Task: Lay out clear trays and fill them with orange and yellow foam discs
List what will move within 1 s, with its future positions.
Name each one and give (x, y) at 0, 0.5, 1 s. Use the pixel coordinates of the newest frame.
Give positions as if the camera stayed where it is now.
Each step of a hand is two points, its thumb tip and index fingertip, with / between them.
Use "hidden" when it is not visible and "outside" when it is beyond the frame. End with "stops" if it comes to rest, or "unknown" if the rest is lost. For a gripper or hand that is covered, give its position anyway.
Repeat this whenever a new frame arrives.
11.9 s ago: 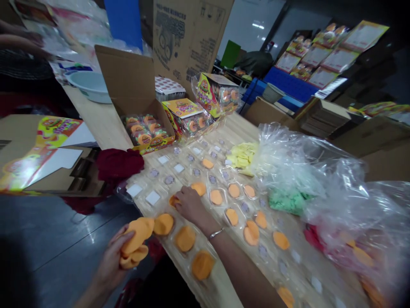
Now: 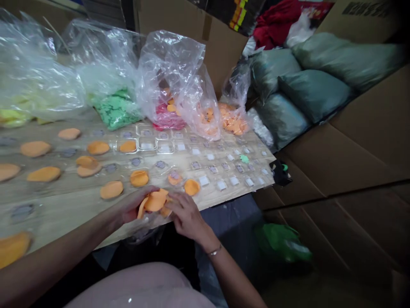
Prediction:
bunch of orange foam discs: (153, 203) (107, 230) (139, 210)
orange foam disc: (166, 208) (155, 210) hidden
right hand: (179, 213)/(166, 205) (151, 232)/(147, 227) (142, 215)/(152, 203)

